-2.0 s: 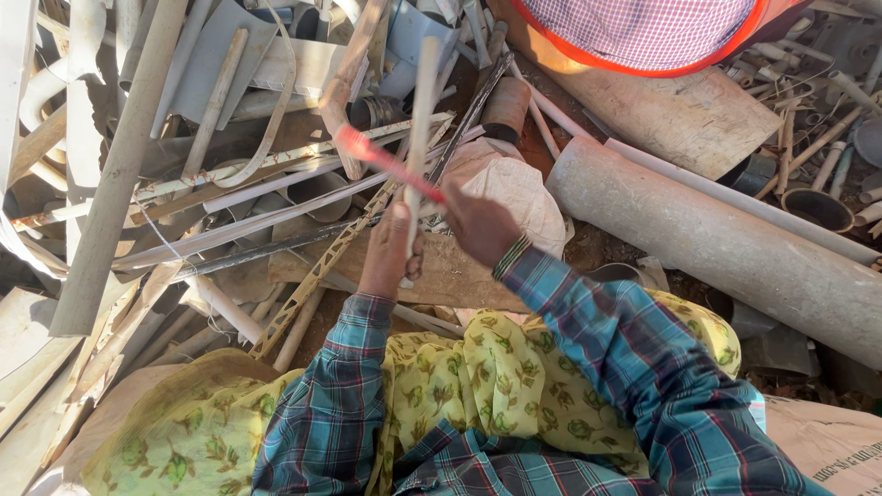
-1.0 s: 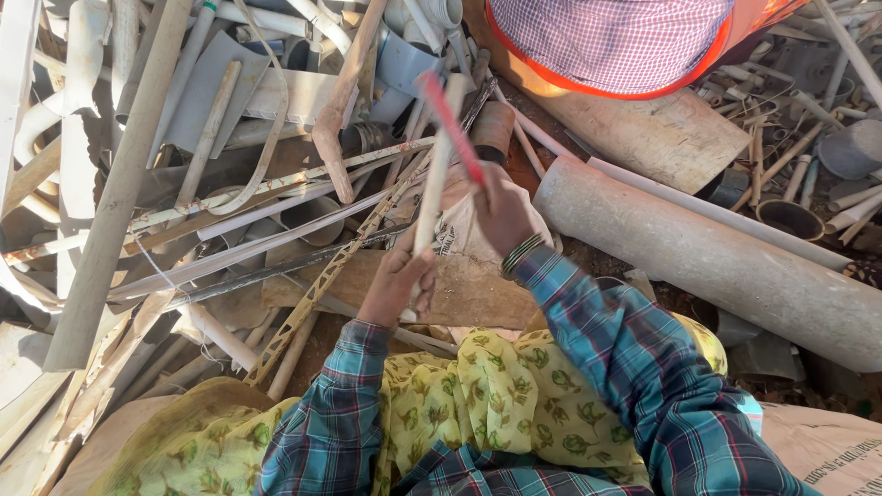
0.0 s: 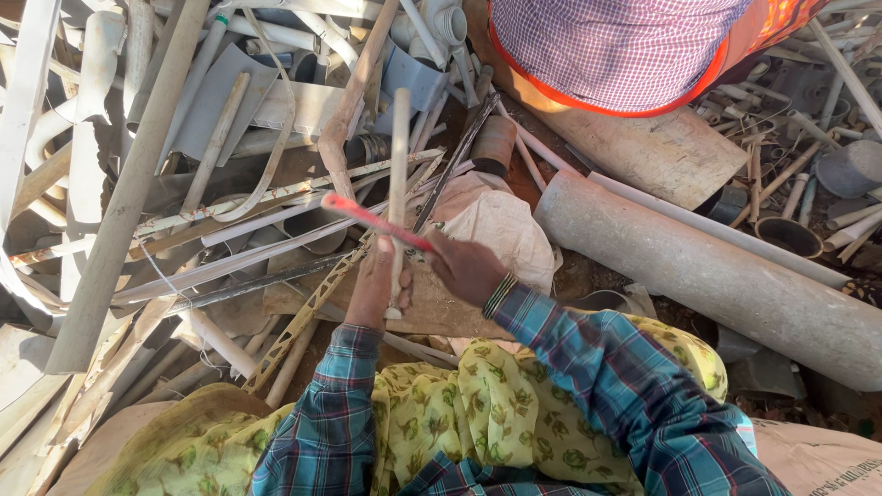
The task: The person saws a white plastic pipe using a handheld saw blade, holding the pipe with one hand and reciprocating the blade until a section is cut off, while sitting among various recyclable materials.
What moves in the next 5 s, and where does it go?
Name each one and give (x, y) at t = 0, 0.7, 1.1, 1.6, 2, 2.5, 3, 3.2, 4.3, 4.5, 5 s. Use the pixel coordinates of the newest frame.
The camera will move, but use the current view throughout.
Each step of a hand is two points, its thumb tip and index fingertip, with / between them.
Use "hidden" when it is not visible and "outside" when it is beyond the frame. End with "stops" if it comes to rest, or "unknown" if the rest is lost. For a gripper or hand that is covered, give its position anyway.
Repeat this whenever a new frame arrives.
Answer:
thin white plastic pipe: (398, 201) (418, 205) (406, 195) (403, 178) (394, 180) (431, 194) (434, 190) (400, 187) (378, 168) (420, 185) (417, 178)
red saw blade: (382, 225) (410, 184) (407, 181) (376, 216) (383, 200) (441, 129) (453, 121) (392, 175) (376, 215) (437, 125) (444, 124)
left hand: (389, 234)/(412, 239) (397, 242)/(405, 223) (392, 240)/(402, 220) (400, 244)/(405, 221) (402, 242)/(392, 218) (420, 252)/(421, 223) (429, 255)/(421, 220) (391, 237)/(402, 217) (394, 233)/(381, 221) (424, 250)/(401, 215) (425, 255)/(403, 213)
right hand: (434, 238)/(441, 224) (447, 225)/(447, 220) (443, 223)/(446, 220) (430, 231)/(439, 231) (432, 226)/(437, 212) (455, 202)/(460, 197) (464, 193)/(472, 194) (440, 216)/(448, 207) (427, 234)/(433, 229) (454, 193)/(463, 192) (462, 189)/(467, 188)

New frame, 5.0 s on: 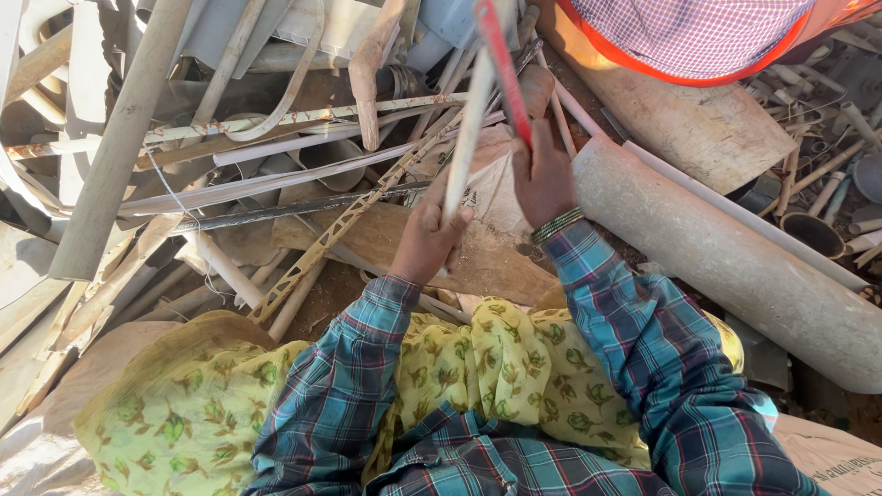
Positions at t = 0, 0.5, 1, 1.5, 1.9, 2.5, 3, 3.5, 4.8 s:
thin white plastic pipe: (471, 127) (435, 133) (465, 137) (469, 144) (462, 137) (447, 130) (471, 150) (474, 146) (459, 138)
red saw blade: (506, 72) (437, 147) (491, 75) (482, 92) (462, 109) (434, 121) (482, 78) (498, 78) (456, 119)
left hand: (468, 210)/(449, 163) (417, 181)/(430, 147) (393, 184)/(453, 152) (418, 186)/(452, 157) (422, 189)/(443, 152) (429, 190)/(433, 153) (452, 196)/(450, 162) (453, 198)/(452, 160) (453, 200)/(436, 173)
right hand: (513, 147)/(517, 147) (485, 172)/(493, 166) (499, 159)/(500, 161) (493, 157)/(498, 156) (483, 168)/(484, 157) (479, 170)/(483, 163) (494, 151)/(495, 151) (494, 152)/(499, 145) (491, 167)/(488, 160)

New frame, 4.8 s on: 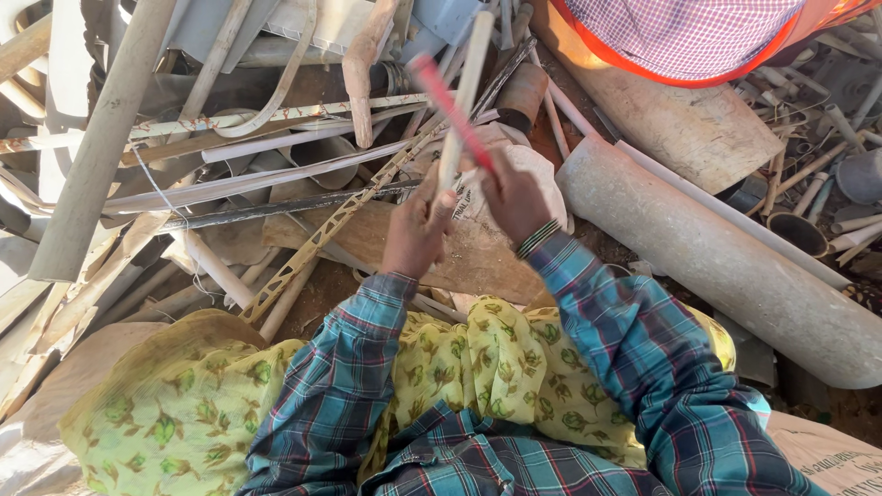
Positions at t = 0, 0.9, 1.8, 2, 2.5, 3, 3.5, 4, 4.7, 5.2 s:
thin white plastic pipe: (456, 134) (435, 142) (449, 152) (458, 161) (434, 151) (431, 153) (455, 155) (469, 158) (450, 147) (472, 162)
red saw blade: (453, 114) (432, 132) (455, 93) (479, 98) (429, 142) (411, 147) (457, 90) (496, 67) (447, 94) (511, 60)
left hand: (449, 197)/(433, 169) (426, 182)/(434, 143) (423, 196)/(436, 166) (434, 197)/(447, 168) (420, 184)/(429, 158) (409, 178)/(436, 168) (432, 193)/(451, 170) (438, 195)/(456, 169) (427, 192)/(440, 165) (442, 198)/(462, 173)
right hand: (487, 165)/(485, 157) (477, 169)/(475, 163) (487, 156)/(482, 156) (492, 157)/(489, 159) (476, 173)/(474, 167) (463, 175)/(469, 167) (479, 162)/(481, 164) (488, 151)/(486, 158) (480, 161)/(477, 151) (494, 144)/(494, 142)

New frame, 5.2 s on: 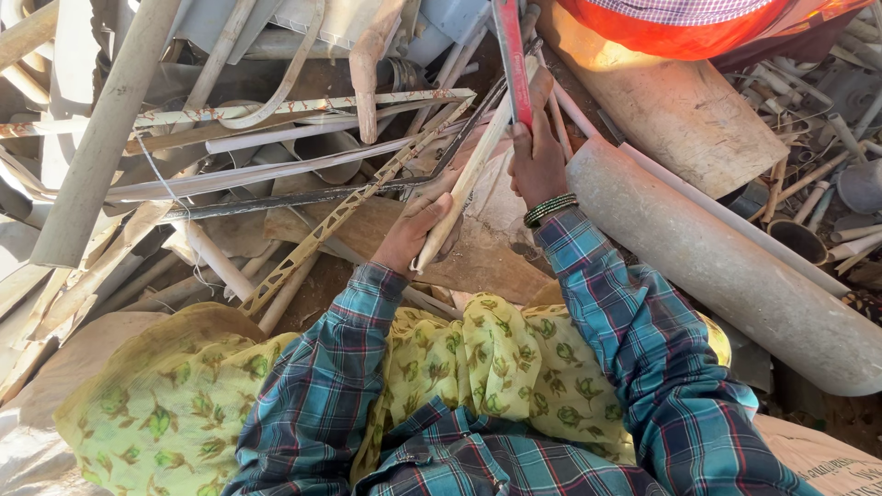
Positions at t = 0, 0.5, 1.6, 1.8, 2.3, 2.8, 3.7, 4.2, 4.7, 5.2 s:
thin white plastic pipe: (474, 161) (453, 143) (482, 160) (439, 160) (463, 150) (469, 158) (451, 147) (437, 158) (462, 156) (471, 155)
red saw blade: (514, 62) (470, 100) (533, 52) (418, 149) (483, 70) (525, 51) (455, 115) (407, 154) (481, 63) (504, 59)
left hand: (444, 197)/(464, 172) (418, 180)/(441, 157) (456, 203)/(476, 179) (437, 188)/(452, 167) (440, 199)/(457, 160) (437, 196)/(458, 170) (420, 178)/(451, 180) (415, 173)/(451, 181) (429, 185)/(456, 161) (436, 183)/(437, 149)
right hand: (495, 144)/(496, 142) (483, 162)/(480, 165) (510, 140)/(511, 132) (473, 173)/(473, 167) (496, 144)/(495, 144) (509, 139)/(510, 135) (484, 167)/(487, 163) (469, 173)/(478, 176) (492, 148)/(496, 139) (493, 136)/(500, 136)

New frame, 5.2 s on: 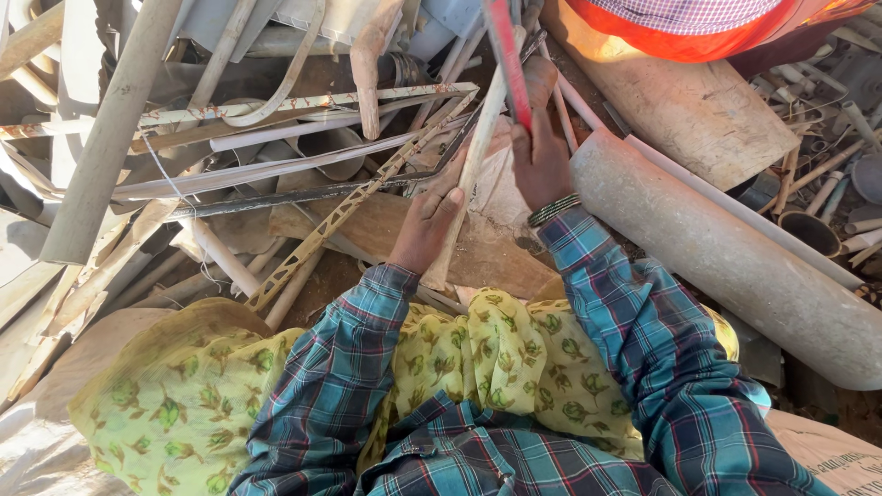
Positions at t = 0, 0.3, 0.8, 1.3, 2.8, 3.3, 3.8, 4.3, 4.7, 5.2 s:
thin white plastic pipe: (475, 156) (468, 155) (471, 155) (442, 148) (465, 159) (453, 151) (448, 139) (426, 150) (414, 145) (396, 149)
red saw blade: (509, 59) (491, 66) (516, 64) (414, 159) (479, 85) (410, 158) (438, 107) (418, 134) (410, 143) (377, 194)
left hand: (441, 184)/(441, 150) (454, 197)/(461, 156) (435, 187)/(464, 164) (418, 172)/(450, 191) (429, 191)/(456, 165) (418, 178)/(456, 174) (414, 181)/(441, 166) (404, 175)/(421, 162) (396, 171)/(406, 144) (389, 170)/(392, 146)
right hand: (498, 137)/(504, 136) (493, 151)/(494, 143) (500, 146)/(505, 140) (466, 184)/(475, 182) (492, 159)/(495, 157) (481, 175)/(483, 167) (471, 176)/(478, 175) (451, 198)/(451, 191) (441, 203)/(441, 211) (427, 216)/(435, 213)

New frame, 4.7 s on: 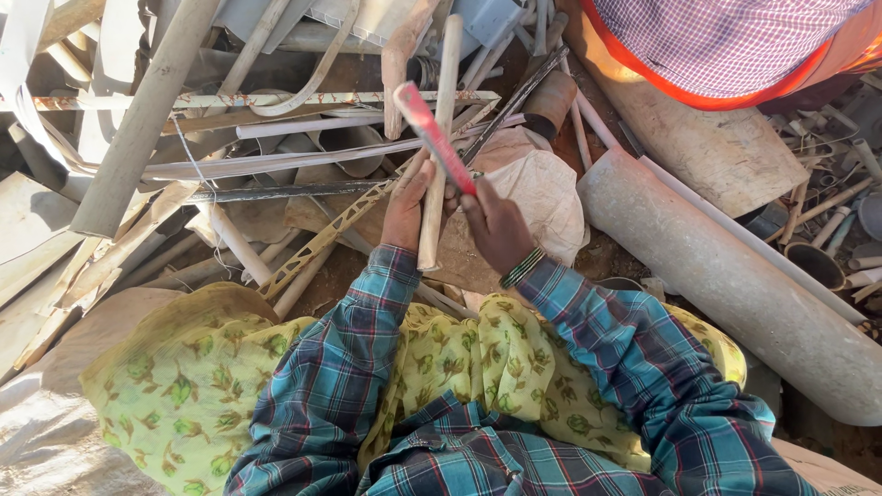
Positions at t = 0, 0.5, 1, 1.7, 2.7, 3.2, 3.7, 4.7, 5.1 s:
thin white plastic pipe: (441, 142) (422, 145) (451, 141) (438, 139) (442, 139) (440, 138) (435, 142) (404, 143) (412, 146)
red saw blade: (437, 139) (402, 188) (428, 126) (402, 157) (395, 182) (417, 139) (414, 130) (379, 203) (385, 174)
left hand: (422, 166)/(432, 140) (414, 165)/(418, 142) (426, 176)/(434, 153) (425, 167)/(428, 135) (430, 166)/(434, 138) (427, 170)/(442, 154) (415, 166)/(433, 145) (396, 146)/(427, 148) (392, 146)/(429, 123)
right hand: (464, 200)/(463, 208) (450, 212)/(458, 210) (457, 194)/(463, 194) (453, 205)/(466, 208) (451, 209)/(465, 213) (463, 193)/(476, 186) (457, 189)/(473, 192) (440, 228)/(458, 225) (446, 213)/(461, 212)

